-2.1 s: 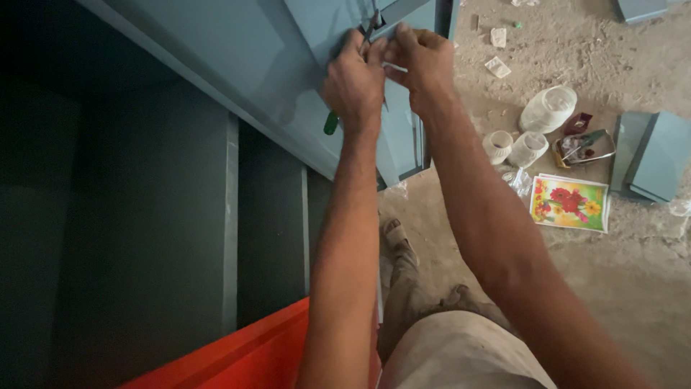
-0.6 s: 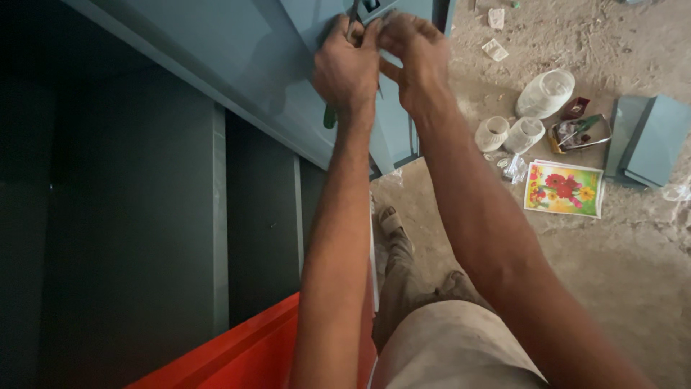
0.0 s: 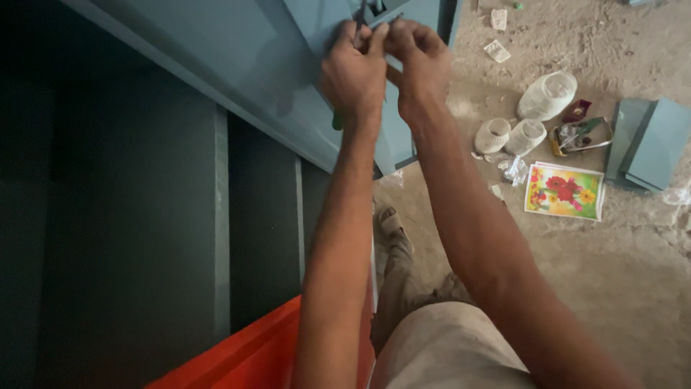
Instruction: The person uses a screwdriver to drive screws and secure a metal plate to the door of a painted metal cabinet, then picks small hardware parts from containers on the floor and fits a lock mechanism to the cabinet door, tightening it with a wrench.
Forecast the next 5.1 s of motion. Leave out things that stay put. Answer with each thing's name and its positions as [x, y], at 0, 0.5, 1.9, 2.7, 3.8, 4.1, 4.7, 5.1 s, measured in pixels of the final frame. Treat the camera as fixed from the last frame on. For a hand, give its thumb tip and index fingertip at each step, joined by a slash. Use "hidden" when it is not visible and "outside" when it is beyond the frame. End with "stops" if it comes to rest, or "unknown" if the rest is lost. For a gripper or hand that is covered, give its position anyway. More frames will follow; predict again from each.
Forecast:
green-handled screwdriver: [339, 117] [339, 116] [344, 120] hidden hidden hidden [281, 209] [262, 220]
blue-grey metal cover plate: [389, 9] [388, 11] [401, 0] [419, 41] [281, 196] [281, 201] [275, 198] [270, 204]
left hand: [381, 26]/[369, 36] [382, 29]/[371, 42] [383, 31]/[371, 37] [409, 88]/[381, 70] [311, 225]/[297, 213] [295, 226]/[279, 227] [274, 204]/[266, 203] [288, 227]/[260, 220]
right hand: [404, 19]/[395, 28] [408, 18]/[401, 27] [404, 23]/[403, 30] [442, 66]/[460, 39] [305, 200]/[292, 177] [294, 192]/[289, 179] [294, 212]/[292, 201] [332, 200]/[330, 178]

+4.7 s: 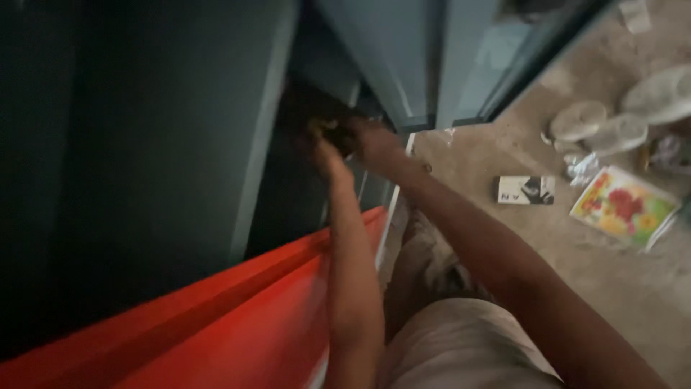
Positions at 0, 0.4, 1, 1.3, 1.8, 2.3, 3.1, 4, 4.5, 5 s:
green-handled screwdriver: [322, 128] [299, 132] [299, 132] hidden hidden hidden hidden hidden hidden hidden
large translucent plastic jar: [659, 95] [659, 95] [659, 95] [659, 95] [659, 95] [658, 126] [658, 133] [672, 101] stops
small stack of metal washers: hidden hidden hidden hidden hidden hidden hidden [675, 108] [638, 136] [633, 142]
left hand: [317, 119]/[308, 115] [327, 151]/[297, 132] [533, 177]/[543, 175] [580, 164]/[579, 161] [636, 150]/[632, 153] [661, 119]/[679, 105] [659, 139]/[679, 129] [656, 90]/[667, 89] [626, 127]/[649, 121] [625, 138]/[646, 126]
right hand: [338, 136]/[339, 122] [383, 136]/[389, 109] [566, 259]/[568, 254] [623, 240]/[616, 245] [681, 106]/[671, 98] [639, 129]/[639, 126] [613, 133]/[616, 128] [676, 112]/[674, 109] [661, 135]/[660, 129] [644, 148]/[649, 140]

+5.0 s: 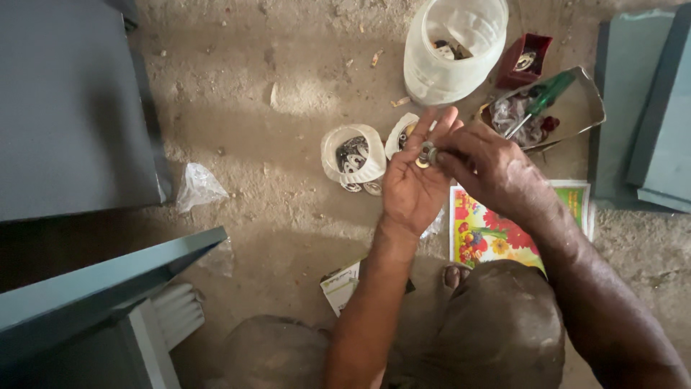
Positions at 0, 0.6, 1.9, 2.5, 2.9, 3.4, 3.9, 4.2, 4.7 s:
large translucent plastic jar: [453, 49] [453, 49] [472, 78] [473, 62] [402, 52] stops
small ribbed plastic jar: [403, 136] [403, 136] [403, 136] [403, 136] [403, 136] [430, 161] [439, 168] [450, 167] [448, 158]
small stack of metal washers: [428, 156] [478, 118] [458, 87] [449, 116] [443, 134] [436, 155] [453, 182] [482, 194] [481, 176]
silver open-ended wrench: hidden hidden hidden [462, 63] [377, 114] [448, 162] [467, 199] [492, 215] [495, 200]
left hand: [413, 151]/[433, 111] [472, 129]/[472, 127] [455, 84]/[466, 58] [433, 32]/[455, 28] [373, 106]/[391, 117] [429, 157]/[442, 151] [455, 183]/[464, 176] [479, 194]/[489, 179] [477, 174]/[485, 155]
right hand: [445, 162]/[443, 145] [503, 109]/[469, 113] [426, 96]/[424, 93] [471, 75]/[474, 60] [437, 142]/[425, 134] [441, 173]/[440, 176] [431, 171]/[425, 170] [441, 172]/[433, 171] [447, 159]/[434, 157]

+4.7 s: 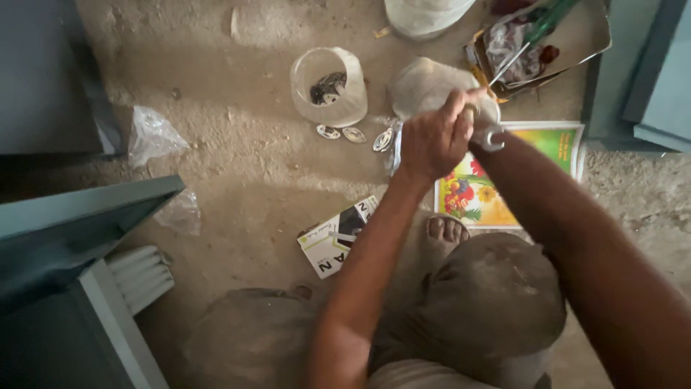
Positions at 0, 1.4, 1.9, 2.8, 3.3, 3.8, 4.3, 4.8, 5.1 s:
small ribbed plastic jar: [435, 92] [379, 87] stops

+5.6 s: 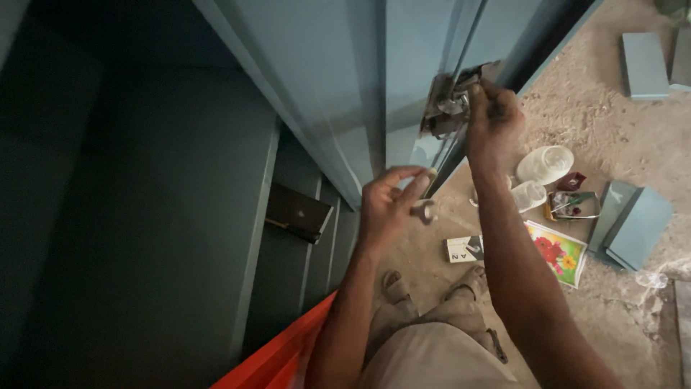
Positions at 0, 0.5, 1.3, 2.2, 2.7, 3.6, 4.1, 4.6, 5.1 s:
small stack of metal washers: [431, 172] [435, 168] [435, 168] [458, 104] [456, 103] stops
silver open-ended wrench: [422, 211] [433, 212] [440, 199] [457, 134] [457, 121] [408, 126] [414, 117] stops
thin metal pin: [475, 84] [379, 164] [261, 260] stops
left hand: [422, 181]/[426, 172] [428, 184]/[432, 169] [427, 173]/[423, 163] [448, 121]/[446, 111] [447, 110]/[447, 115] [430, 123]/[433, 113] [438, 115]/[444, 105] stops
right hand: [477, 88]/[478, 87] [410, 137]/[419, 135] [444, 180]/[437, 164] [464, 108]/[461, 98] [485, 114]/[479, 115] [458, 117]/[465, 112] [451, 113]/[457, 106] [451, 108]/[456, 103] [450, 111]/[460, 102]

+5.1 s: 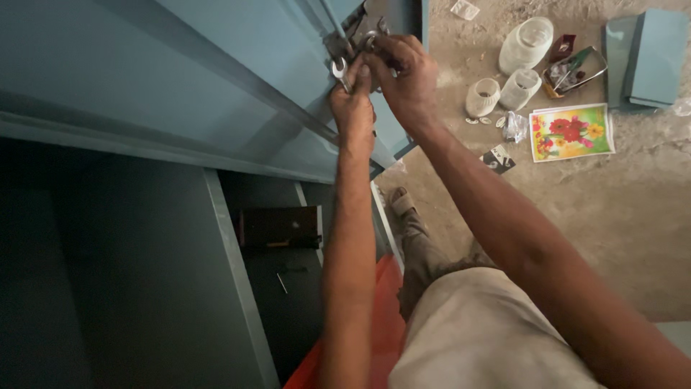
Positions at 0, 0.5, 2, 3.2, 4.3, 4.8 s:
silver open-ended wrench: [342, 78] [343, 77] [342, 78] [345, 80] [424, 68] hidden
left hand: [365, 67]/[368, 52] [365, 66]/[368, 52] [364, 66]/[365, 48] [370, 79]/[373, 62] [390, 100]/[390, 86] [368, 71]/[344, 54]
right hand: [372, 57]/[376, 42] [375, 57]/[379, 47] [387, 38]/[388, 55] [381, 41]/[385, 51] [448, 51]/[447, 46] unknown

